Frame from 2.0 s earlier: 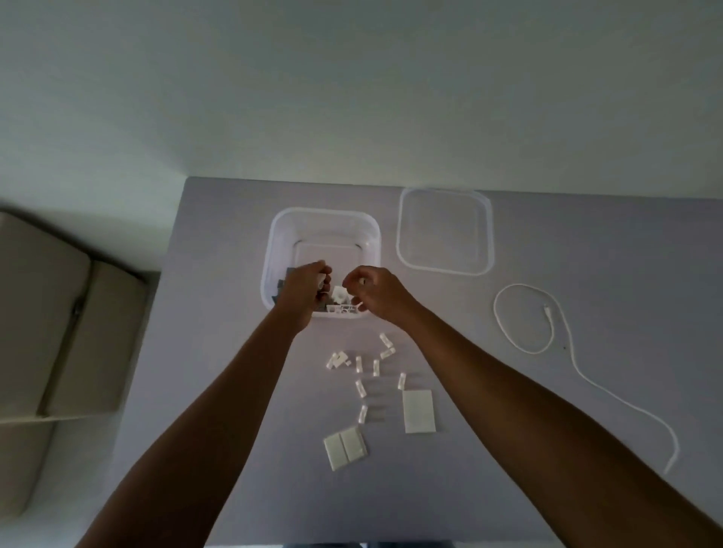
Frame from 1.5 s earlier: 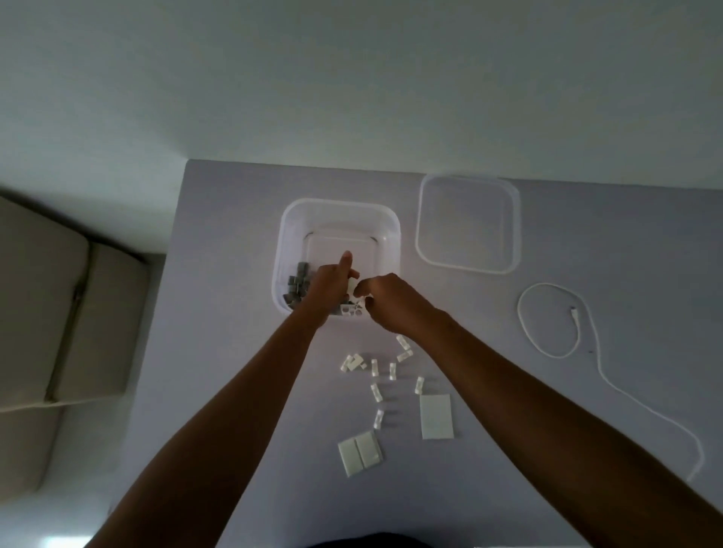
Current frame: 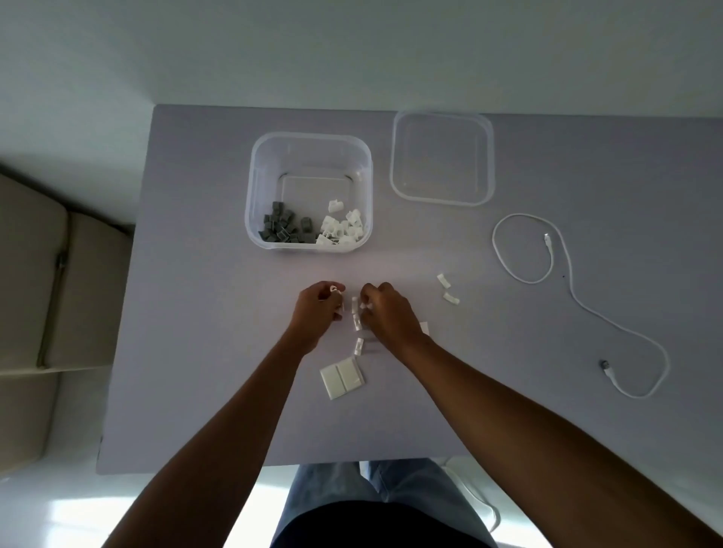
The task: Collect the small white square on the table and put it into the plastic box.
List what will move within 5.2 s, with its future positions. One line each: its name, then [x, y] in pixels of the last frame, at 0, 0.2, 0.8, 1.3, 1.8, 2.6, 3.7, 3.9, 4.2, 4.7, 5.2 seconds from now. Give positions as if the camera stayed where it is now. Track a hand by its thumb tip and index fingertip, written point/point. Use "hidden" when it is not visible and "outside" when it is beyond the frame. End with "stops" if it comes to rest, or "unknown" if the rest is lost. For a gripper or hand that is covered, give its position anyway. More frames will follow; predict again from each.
bunch of small white pieces: [336, 293] [338, 299] [345, 306] [347, 306] hidden hidden hidden hidden [365, 285] [379, 291] hidden
small white piece: [357, 322] [357, 322] [357, 322] [357, 322] [357, 322] hidden [363, 301] [369, 299] [364, 285] hidden hidden
small white piece: [396, 312] [396, 312] [396, 312] [390, 348] stops
small white piece: [452, 298] [452, 298] [452, 298] [452, 298] [452, 298] [452, 298] [452, 298] [452, 298] [452, 298] [450, 300] [475, 304]
small white piece: hidden hidden hidden [406, 314] [406, 314] [406, 314] [426, 297] [453, 319] hidden hidden hidden
small white piece: hidden hidden [394, 327] [394, 327] [395, 327] [437, 319] hidden hidden hidden hidden hidden
left hand: [337, 297]/[345, 292] [333, 302]/[344, 292] [349, 280]/[345, 297] [363, 293]/[352, 296] [347, 306]/[348, 323] [363, 312]/[362, 319] [369, 300]/[368, 291] [370, 298]/[368, 298] [370, 282]/[373, 290] [388, 287]/[392, 286] [388, 267]/[383, 290]
right hand: [368, 310]/[366, 303] [370, 309]/[371, 301] [414, 309]/[419, 326] [389, 348]/[398, 353] [392, 336]/[399, 321] [440, 316]/[433, 319] [429, 304]/[427, 308] [452, 299]/[442, 306] [466, 285]/[459, 309] [445, 302]/[447, 296] [472, 292]/[472, 297]

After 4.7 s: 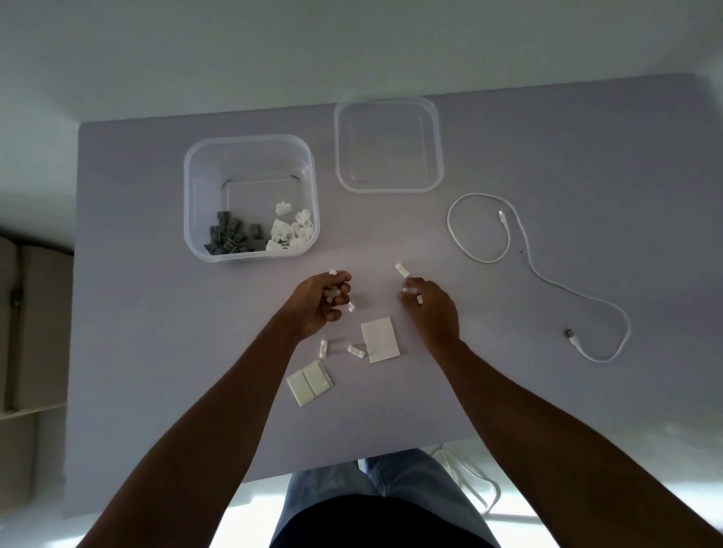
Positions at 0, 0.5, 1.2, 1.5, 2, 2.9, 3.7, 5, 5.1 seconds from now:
bunch of small white pieces: [332, 292] hidden hidden hidden [326, 310] hidden [229, 290] hidden hidden
small white piece: [356, 351] [356, 351] [356, 351] [356, 351] [356, 351] [378, 334] hidden hidden hidden
small white piece: [402, 270] [402, 270] [398, 270] [409, 304] hidden hidden hidden hidden hidden
small white piece: [410, 290] [431, 292] hidden hidden hidden hidden hidden hidden hidden
left hand: [342, 286]/[344, 285] [341, 265]/[337, 290] [353, 312]/[354, 300] [346, 307]/[345, 304] [324, 313]/[326, 324] [333, 345]/[316, 339] [225, 283]/[230, 290] [202, 148]/[220, 167] [205, 153]/[219, 169]
right hand: [405, 292]/[407, 286] [429, 279]/[428, 286] [398, 271]/[400, 271] [410, 298]/[404, 300] [357, 340]/[368, 345] [372, 326]/[369, 337] [299, 283]/[301, 279] [251, 170]/[234, 173] [251, 168]/[234, 178]

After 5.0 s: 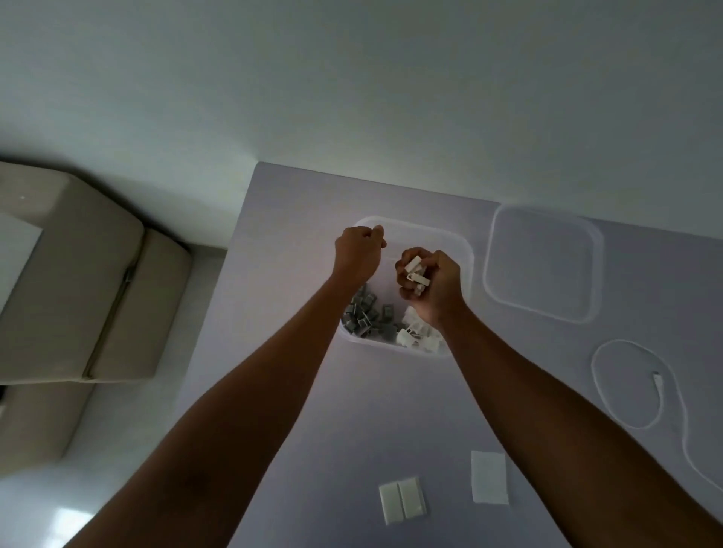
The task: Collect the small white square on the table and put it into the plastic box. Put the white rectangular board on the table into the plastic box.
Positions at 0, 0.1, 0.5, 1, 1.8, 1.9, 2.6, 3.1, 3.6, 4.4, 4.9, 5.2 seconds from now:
white board with center seam: [402, 499] [402, 499] [402, 499] [402, 499] [402, 499] [402, 499] [404, 494] [406, 487] [403, 383] [397, 260] [406, 263] [404, 266]
plain white rectangular board: [489, 477] [489, 477] [489, 477] [489, 477] [489, 477] [489, 477] [483, 462] [480, 464] [470, 398] [422, 268] [429, 270] [430, 271]
left hand: [376, 228]/[384, 248] [375, 232]/[379, 247] [379, 247]/[381, 238] [372, 233]/[379, 236] [374, 311]/[372, 301] [381, 343]/[377, 333] [410, 532]/[400, 471] [405, 517]/[397, 472] [395, 384]/[391, 386] [397, 259]/[390, 261] [411, 257]/[396, 246] [492, 287]/[484, 268]
right hand: [418, 264]/[403, 265] [412, 256]/[394, 263] [393, 251]/[379, 253] [394, 240]/[367, 244] [410, 292]/[404, 287] [419, 318]/[415, 312] [469, 479]/[496, 450] [468, 484]/[503, 446] [485, 397]/[491, 388] [438, 277]/[440, 257] [464, 261]/[460, 240] [568, 341]/[561, 324]

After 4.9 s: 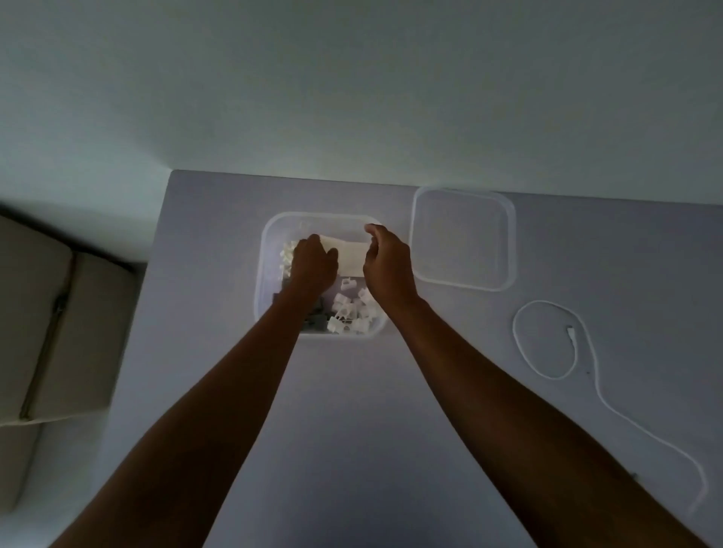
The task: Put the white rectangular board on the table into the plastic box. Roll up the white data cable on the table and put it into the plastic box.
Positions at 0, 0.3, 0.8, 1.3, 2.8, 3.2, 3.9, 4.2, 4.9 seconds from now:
white data cable: [598, 390] [598, 390] [606, 403] [641, 399] [72, 93] [26, 138] [93, 146] outside [28, 146]
left hand: [330, 248]/[317, 239] [398, 267]/[391, 250] [523, 387]/[534, 370] [591, 377]/[618, 404] outside outside outside unknown
right hand: [376, 246]/[371, 226] [478, 308]/[471, 293] [544, 402]/[540, 402] outside unknown

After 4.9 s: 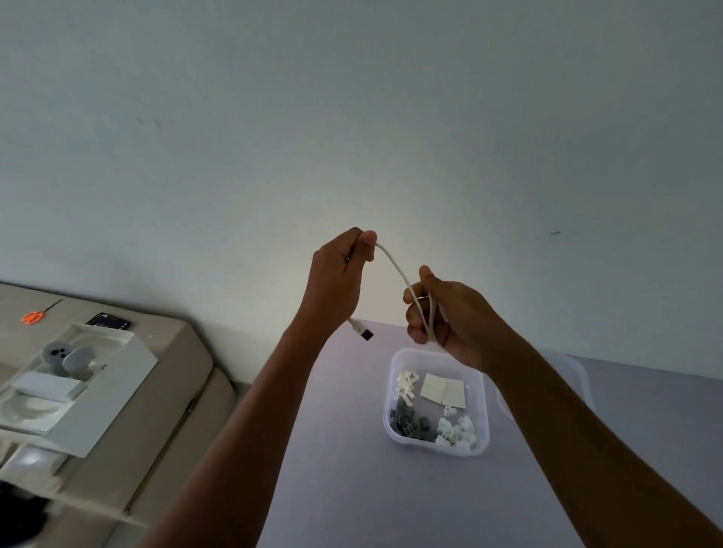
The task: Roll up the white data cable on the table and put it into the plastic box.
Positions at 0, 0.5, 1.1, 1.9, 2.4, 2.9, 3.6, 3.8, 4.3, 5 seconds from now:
white data cable: [418, 299] [463, 284] [428, 303] [448, 287] [433, 304] [453, 289] [441, 287] [444, 305] [450, 318] [422, 311]
left hand: [366, 228]/[367, 261] [381, 217]/[374, 256] [411, 263]/[378, 287] [421, 304]/[417, 313] [413, 266]/[410, 269] [419, 282]/[426, 302] [431, 304]/[431, 303] [435, 306]/[438, 296] [440, 294]/[441, 284] [424, 267]/[409, 288]
right hand: [428, 268]/[413, 298] [488, 255]/[497, 260] [446, 246]/[430, 268] [447, 243]/[449, 262] [437, 333]/[436, 323] [469, 280]/[472, 269] [424, 313]/[426, 307] [445, 325]/[438, 324] [446, 327]/[439, 331] [432, 298]/[428, 297]

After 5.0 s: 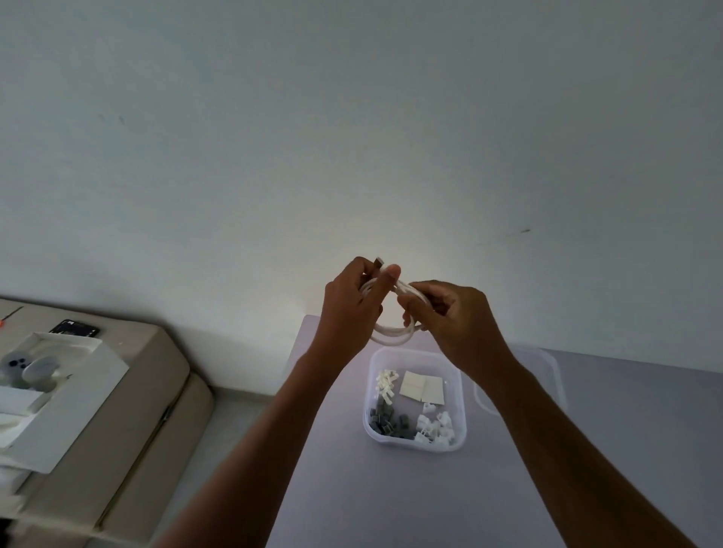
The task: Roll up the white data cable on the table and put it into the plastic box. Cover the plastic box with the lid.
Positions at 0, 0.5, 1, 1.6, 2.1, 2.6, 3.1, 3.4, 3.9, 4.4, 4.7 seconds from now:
clear plastic lid: [520, 382] [520, 382] [520, 382] [520, 382] [520, 382] [519, 380] [514, 336] [449, 365] [417, 382] [417, 394] [429, 396]
white data cable: [393, 311] [396, 315] [421, 366] [420, 392] [417, 409] stops
left hand: [394, 266]/[380, 288] [395, 299]/[389, 277] [413, 352]/[413, 358] [417, 374]/[418, 390] [412, 391]/[406, 399] [406, 391]/[401, 396] [396, 367]/[401, 373] [364, 344]/[377, 353] [379, 363]/[371, 386] [379, 373]/[374, 392] [390, 374]/[385, 390]
right hand: [402, 297]/[399, 296] [412, 291]/[409, 310] [428, 356]/[430, 352] [427, 374]/[433, 386] [486, 389]/[480, 379] [497, 411]/[497, 410] [555, 330]/[546, 329] [512, 335]/[502, 335] [453, 350]/[458, 372] [453, 363]/[457, 383] [466, 366]/[473, 390]

